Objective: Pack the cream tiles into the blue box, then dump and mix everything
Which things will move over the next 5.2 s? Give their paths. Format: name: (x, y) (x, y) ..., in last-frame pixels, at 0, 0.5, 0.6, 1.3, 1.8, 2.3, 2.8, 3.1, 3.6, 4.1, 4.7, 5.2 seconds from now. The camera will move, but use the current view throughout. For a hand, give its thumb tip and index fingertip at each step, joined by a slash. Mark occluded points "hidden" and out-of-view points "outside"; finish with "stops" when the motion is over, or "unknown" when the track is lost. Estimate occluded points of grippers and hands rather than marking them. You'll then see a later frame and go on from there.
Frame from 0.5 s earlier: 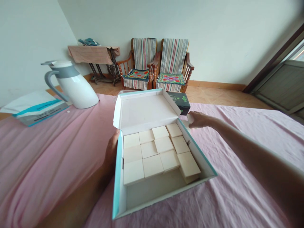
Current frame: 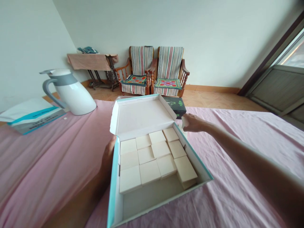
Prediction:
cream tile: (184, 122) (156, 138) (144, 147) (131, 146) (127, 164) (129, 162) (132, 162) (135, 158) (135, 160) (132, 148) (134, 144) hidden
cream tile: (184, 122) (158, 137) (145, 145) hidden hidden (139, 143) (195, 128) (197, 133) (191, 136) (191, 136) (190, 137) (197, 136)
cream tile: (184, 122) (157, 136) (144, 144) hidden hidden (138, 143) (198, 128) (200, 134) (194, 137) (193, 137) (193, 137) (204, 138)
right hand: (185, 129)/(183, 121) (164, 144)/(151, 133) (154, 148)/(140, 144) (137, 144)/(128, 145) (140, 160)/(124, 161) (146, 147)/(132, 140) (189, 136)/(190, 118) (191, 139)/(195, 126) (189, 143)/(190, 132) (187, 142)/(190, 132) (187, 142)/(189, 132) (195, 144)/(200, 124)

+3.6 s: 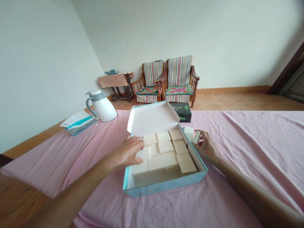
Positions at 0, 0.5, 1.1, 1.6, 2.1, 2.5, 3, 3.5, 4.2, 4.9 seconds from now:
cream tile: (143, 153) (141, 143) (143, 141) hidden hidden hidden hidden hidden hidden hidden
cream tile: (196, 137) (196, 137) (196, 137) (194, 133) (170, 134) (149, 148) (153, 149) (160, 145) (154, 150) (154, 150)
cream tile: (198, 137) (198, 137) (197, 137) (197, 134) (196, 133) (199, 131) (199, 132) (197, 132) (149, 140) (142, 153)
left hand: (141, 159)/(142, 152) (141, 151)/(142, 142) (139, 145)/(141, 141) (181, 142)/(179, 139) (176, 141)/(174, 131) (150, 156)/(151, 145) (152, 156)/(152, 148) (172, 150)/(169, 143) (149, 139)/(152, 136) (142, 159)/(147, 151)
right hand: (192, 142)/(195, 132) (191, 142)/(195, 133) (191, 142)/(194, 133) (190, 139)/(193, 122) (189, 141)/(191, 123) (191, 136)/(194, 128) (190, 137)/(194, 128) (188, 139)/(192, 123) (189, 138)/(188, 128) (193, 135)/(191, 130)

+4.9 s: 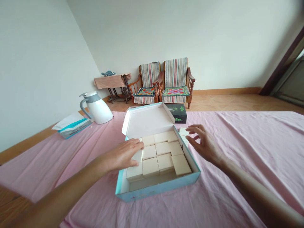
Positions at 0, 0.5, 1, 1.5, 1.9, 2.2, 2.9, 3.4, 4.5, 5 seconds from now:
cream tile: (137, 156) (137, 149) (135, 154) stops
cream tile: (183, 132) (183, 132) (183, 130) (185, 130) (191, 122) (167, 149) (163, 159) (157, 158) (165, 161) (165, 161)
left hand: (137, 162)/(142, 153) (142, 154)/(143, 142) (119, 136)/(123, 136) (124, 137)/(128, 138) (126, 137)/(129, 139) (126, 137)/(129, 139) stops
right hand: (188, 136)/(186, 132) (194, 137)/(193, 134) (182, 133)/(182, 129) (183, 134)/(185, 131) (191, 120)/(190, 118) (168, 143)/(170, 143) (170, 165)/(158, 156) (157, 167)/(151, 156) (187, 148)/(185, 145) (158, 149)/(152, 137)

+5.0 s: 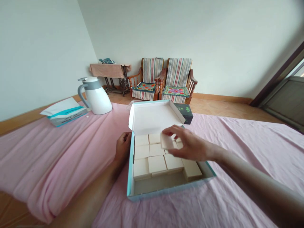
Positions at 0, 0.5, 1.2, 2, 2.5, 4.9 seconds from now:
cream tile: (167, 141) (141, 164) (157, 153) (147, 165) (143, 166) hidden
left hand: (134, 134)/(135, 136) (133, 135)/(134, 137) (134, 134)/(134, 136) (135, 135)/(134, 136) (135, 136)/(135, 136) (132, 126)/(137, 131)
right hand: (173, 149)/(165, 135) (154, 172)/(134, 159) (155, 161)/(152, 149) (152, 172)/(152, 163) (156, 174)/(151, 157) (198, 145)/(196, 149)

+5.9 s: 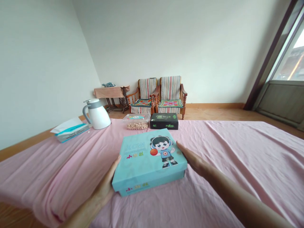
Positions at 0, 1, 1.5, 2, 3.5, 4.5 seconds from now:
light blue cardboard box: (149, 161) (205, 125) (211, 127) stops
left hand: (121, 158)/(129, 155) (181, 120)/(184, 122) (191, 118)/(194, 120) (168, 133)/(166, 130) (154, 131)/(152, 127) (166, 145)/(168, 138)

